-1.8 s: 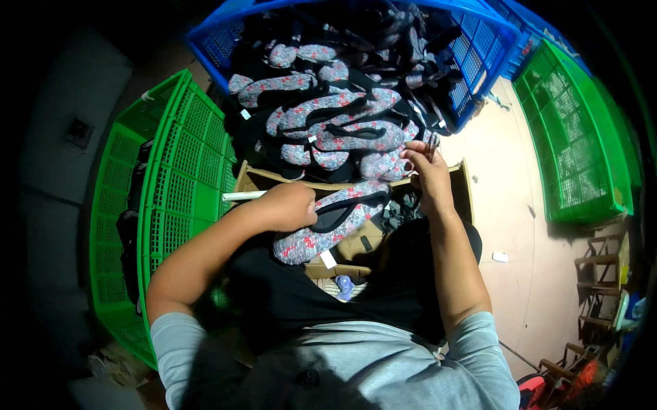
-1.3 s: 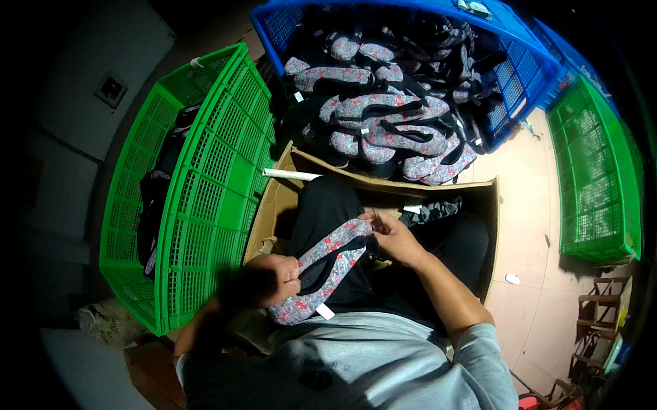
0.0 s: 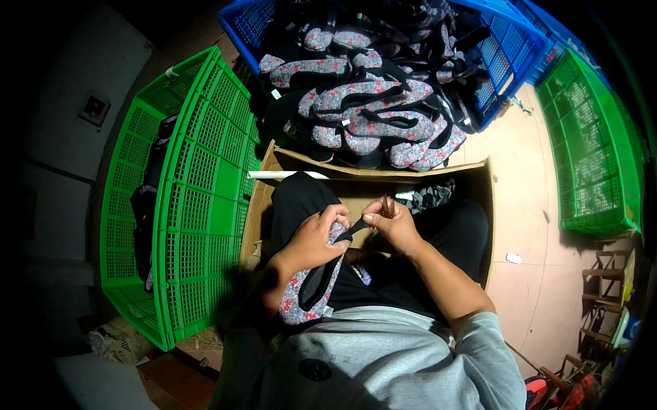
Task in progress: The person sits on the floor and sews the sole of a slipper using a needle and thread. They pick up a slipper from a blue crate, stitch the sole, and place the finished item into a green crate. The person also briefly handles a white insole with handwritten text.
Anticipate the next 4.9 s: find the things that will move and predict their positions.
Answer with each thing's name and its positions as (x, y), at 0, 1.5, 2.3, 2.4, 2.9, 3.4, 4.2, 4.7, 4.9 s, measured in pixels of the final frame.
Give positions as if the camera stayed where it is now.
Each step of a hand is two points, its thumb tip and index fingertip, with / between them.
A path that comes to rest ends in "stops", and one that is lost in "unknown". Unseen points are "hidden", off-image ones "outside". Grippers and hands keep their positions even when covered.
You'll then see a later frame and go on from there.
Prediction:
metal thread snips: (388, 208) (355, 231) (353, 233) (353, 233) (351, 230) (353, 231) (363, 222) (373, 219) (367, 218)
left hand: (345, 243)/(346, 214) (349, 220)/(346, 225) (350, 220)/(347, 225) (350, 220)/(348, 225) (351, 219)/(350, 224) (353, 220)/(351, 224) (335, 227)/(331, 228) (338, 234)/(341, 232) (341, 236)/(345, 235)
right hand: (365, 218)/(365, 215) (358, 233)/(362, 243) (358, 233)/(357, 241) (357, 233)/(357, 241) (357, 230)/(361, 242) (357, 229)/(359, 240) (370, 222)/(370, 236) (367, 226)/(362, 226) (354, 225)/(354, 221)

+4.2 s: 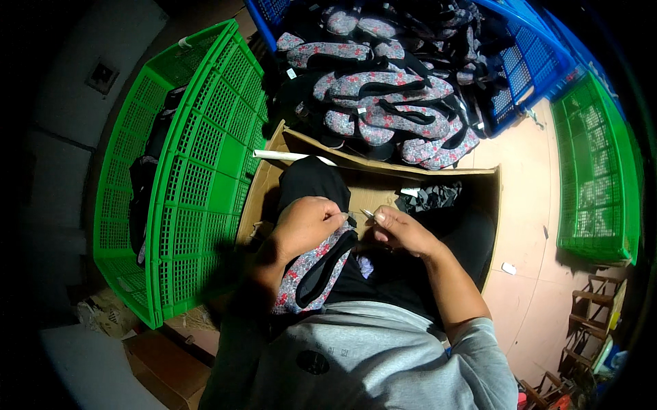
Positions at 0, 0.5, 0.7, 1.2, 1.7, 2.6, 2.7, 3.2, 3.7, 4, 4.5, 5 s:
floral slipper with black sole: (314, 272) (317, 272) (317, 272) (319, 276) (320, 271) (320, 272) (320, 273) (322, 274) (323, 276) (324, 273) (321, 275) (329, 261)
metal thread snips: (371, 215) (380, 213) (374, 211) (395, 193) (409, 194) (367, 235) (365, 234) (368, 233) (369, 235) (379, 223) (378, 214) (359, 213)
left hand: (341, 218)/(337, 218) (344, 225)/(346, 223) (346, 227)/(350, 226) (359, 233)/(357, 232) (355, 223)/(352, 222) (356, 222)/(353, 224) (358, 222)/(355, 224) (363, 226)/(360, 225) (366, 227)/(362, 225) (363, 210)/(364, 206) (352, 241)/(364, 229) (334, 226)/(333, 219)
right hand: (378, 216)/(375, 230) (374, 220)/(368, 219) (360, 218)/(360, 213) (373, 210)/(376, 194) (400, 198)/(404, 189) (375, 235)/(375, 242) (373, 235)/(374, 243) (372, 237)/(378, 243) (373, 241)/(380, 244) (381, 224)/(388, 231) (380, 216)/(387, 222) (363, 221)/(363, 222)

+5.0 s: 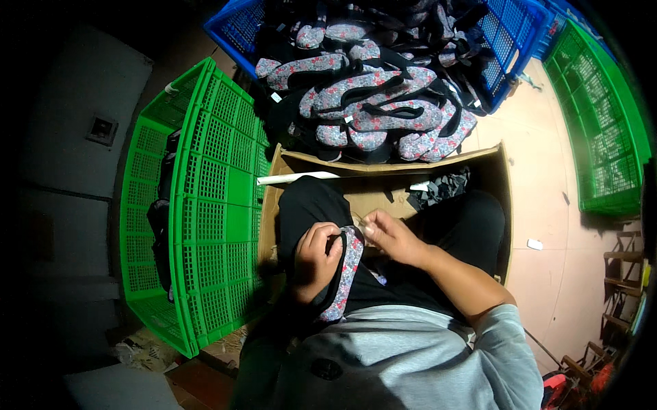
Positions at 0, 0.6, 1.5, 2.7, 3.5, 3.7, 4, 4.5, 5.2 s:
floral slipper with black sole: (339, 274) (343, 274) (346, 274) (361, 277) (358, 268) (350, 272) (351, 265) (349, 259) (350, 257)
metal thread snips: (362, 222) (355, 243) (356, 242) (396, 202) (395, 223) (390, 224) (394, 222) (394, 218) (393, 213)
left hand: (339, 239)/(336, 233) (336, 237)/(331, 230) (339, 237)/(334, 228) (385, 217)/(383, 204) (352, 237)/(354, 220) (353, 251)/(346, 232) (351, 241)/(343, 220) (351, 241)/(348, 213) (353, 186)/(352, 181)
right hand: (367, 230)/(368, 230) (357, 253)/(360, 240) (357, 250)/(361, 241) (388, 213)/(389, 188) (390, 236)/(379, 223) (378, 245)/(373, 237) (382, 241)/(373, 222) (383, 237)/(369, 203) (383, 233)/(367, 199)

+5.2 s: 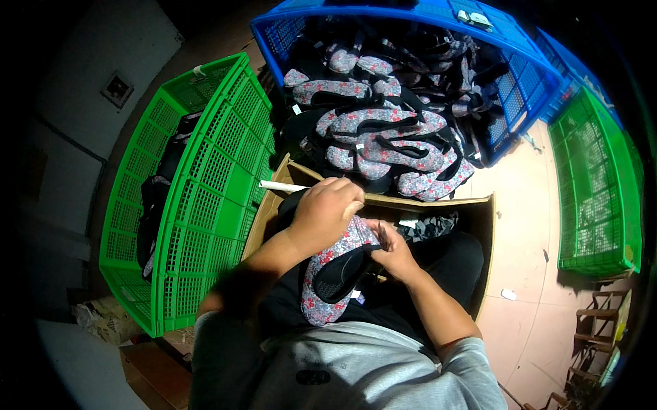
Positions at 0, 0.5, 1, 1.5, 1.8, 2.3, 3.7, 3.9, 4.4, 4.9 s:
floral slipper with black sole: (338, 270) (336, 278) (338, 271) (331, 280) (340, 274) (365, 275) (310, 259) (311, 259) (314, 258) (322, 282)
metal thread snips: (383, 238) (383, 237) (375, 237) (365, 244) (364, 239) (376, 227) (369, 235) (363, 239) (367, 230) (370, 235)
left hand: (356, 205)/(356, 200) (364, 246)/(372, 208) (347, 236)/(356, 219) (339, 256)/(340, 254) (343, 249)/(354, 248) (355, 245)/(376, 246) (349, 249)/(342, 241) (349, 252)/(340, 251) (347, 270)/(335, 240) (343, 244)/(344, 234)
right hand: (370, 255)/(362, 221) (370, 253)/(365, 221) (373, 248)/(367, 227) (359, 257)/(353, 256) (354, 249)/(351, 250) (362, 240)/(363, 238) (348, 241)/(348, 231) (344, 244)/(348, 233) (350, 236)/(352, 236) (353, 239)/(354, 240)

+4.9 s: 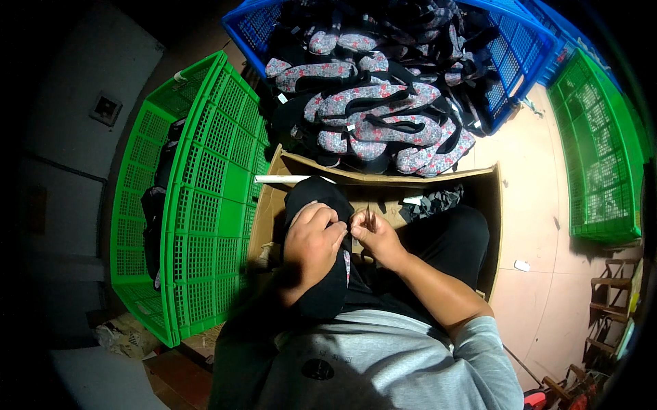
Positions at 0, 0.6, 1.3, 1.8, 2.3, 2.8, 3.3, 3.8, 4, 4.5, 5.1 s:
metal thread snips: (371, 220) (358, 226) (348, 229) (349, 231) (353, 232) (359, 236) (360, 236) (362, 231) stops
left hand: (343, 234)/(342, 224) (337, 216)/(334, 213) (341, 215)/(339, 211) (363, 192)/(361, 190) (294, 201)/(298, 193) (318, 245)/(313, 236) (309, 247)/(310, 231) outside outside outside outside
right hand: (353, 227)/(354, 227) (356, 232)/(358, 220) (351, 235)/(355, 231) (351, 239)/(352, 231) stops

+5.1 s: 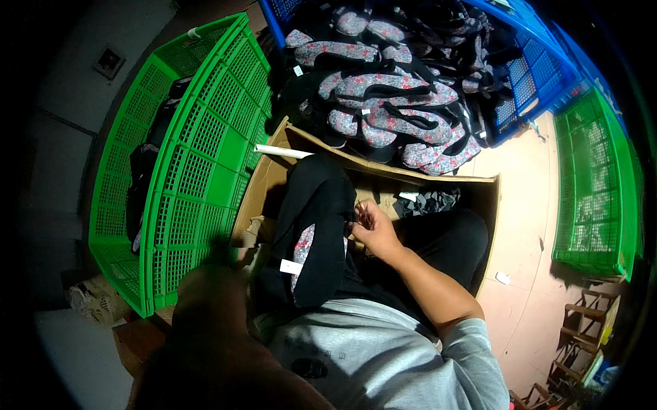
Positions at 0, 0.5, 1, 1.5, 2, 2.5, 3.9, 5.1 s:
floral slipper with black sole: (319, 252) (320, 252) (317, 253) (313, 254) (317, 246) (321, 245) (317, 259) (304, 198)
right hand: (350, 228)/(355, 217) (350, 227)/(356, 217) (350, 229)/(356, 218) (343, 230)/(349, 218) (342, 230)/(347, 218) (343, 229)/(349, 217) (349, 241)/(352, 230) (350, 230)/(349, 209)

